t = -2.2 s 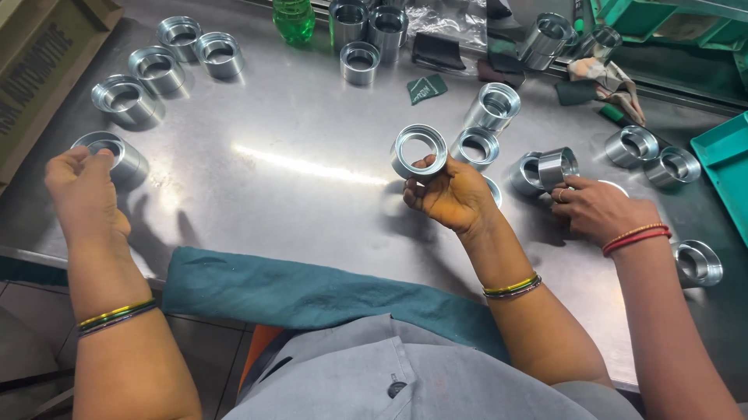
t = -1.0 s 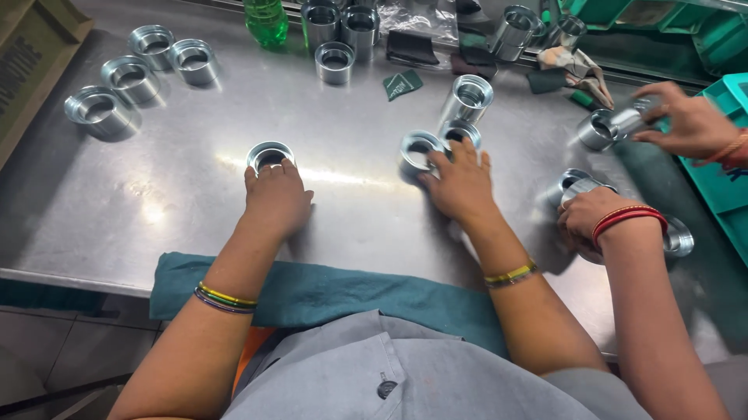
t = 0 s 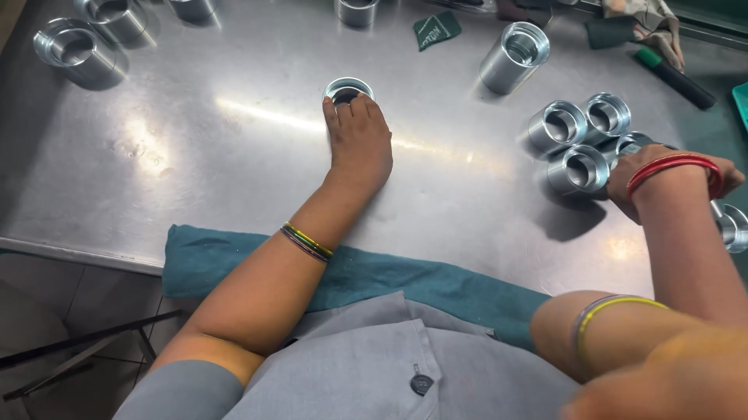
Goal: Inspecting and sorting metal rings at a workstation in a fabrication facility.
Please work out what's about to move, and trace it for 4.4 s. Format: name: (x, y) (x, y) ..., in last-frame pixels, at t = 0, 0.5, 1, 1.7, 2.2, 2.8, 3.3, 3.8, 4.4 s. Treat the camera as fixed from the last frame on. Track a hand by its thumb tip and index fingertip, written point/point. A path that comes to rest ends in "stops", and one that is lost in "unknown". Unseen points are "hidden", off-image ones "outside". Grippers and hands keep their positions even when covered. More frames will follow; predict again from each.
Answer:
shiny metal ring: (349, 99) (358, 96) (359, 97) (311, 74) (277, 92) stops
shiny metal ring: (521, 49) (520, 49) (522, 55) (529, 45) (426, 160) (395, 124) (395, 134) stops
green scouring pad: (436, 29) (436, 29) (436, 29) (436, 29) (436, 29) (428, 71) (421, 109) hidden hidden
left hand: (383, 133)/(361, 98) (391, 137)/(367, 93) (393, 143)/(367, 95) (368, 114)/(318, 64) (439, 194)/(427, 145) (404, 147)/(396, 114) (407, 143)/(401, 105) (397, 141)/(392, 114) (396, 151)/(397, 122)
right hand: (646, 208)/(635, 195) (528, 82)/(525, 60) (578, 29)/(573, 24) (532, 86)/(524, 47) (441, 174)/(425, 156) (413, 75)/(421, 57) (424, 59)/(398, 87) (352, 133)/(351, 91) (366, 87)/(352, 50)

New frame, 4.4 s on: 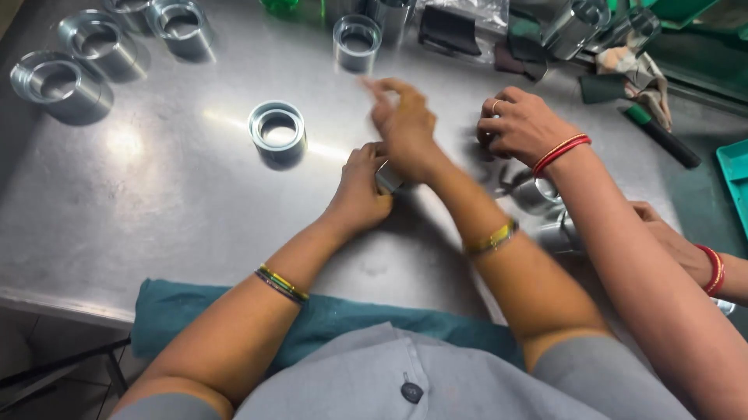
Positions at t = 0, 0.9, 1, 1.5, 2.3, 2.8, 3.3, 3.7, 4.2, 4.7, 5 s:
shiny metal ring: (277, 132) (277, 132) (277, 132) (277, 132) (277, 132) (300, 149) (326, 147) (330, 147) (354, 136) (399, 169) (398, 164)
shiny metal ring: (389, 176) (385, 179) (384, 179) (381, 151) (356, 70) (357, 43) (360, 63) (361, 49) (352, 34) stops
left hand: (392, 193)/(394, 166) (389, 188)/(383, 162) (391, 186)/(385, 163) (388, 174)/(388, 143) (378, 173)/(332, 100) (335, 163)/(314, 153) (357, 162)/(341, 151) (359, 165)/(345, 157) (358, 164)/(354, 137) (384, 209)/(397, 172) (388, 204)/(395, 164)
right hand: (365, 135)/(353, 100) (375, 122)/(384, 81) (373, 132)/(387, 90) (429, 161)/(422, 156) (347, 101)/(354, 79) (382, 98)/(379, 80) (365, 82)/(364, 62) (362, 85)/(369, 72) (375, 121)/(373, 111) (404, 148)/(388, 134) (389, 163)/(390, 130)

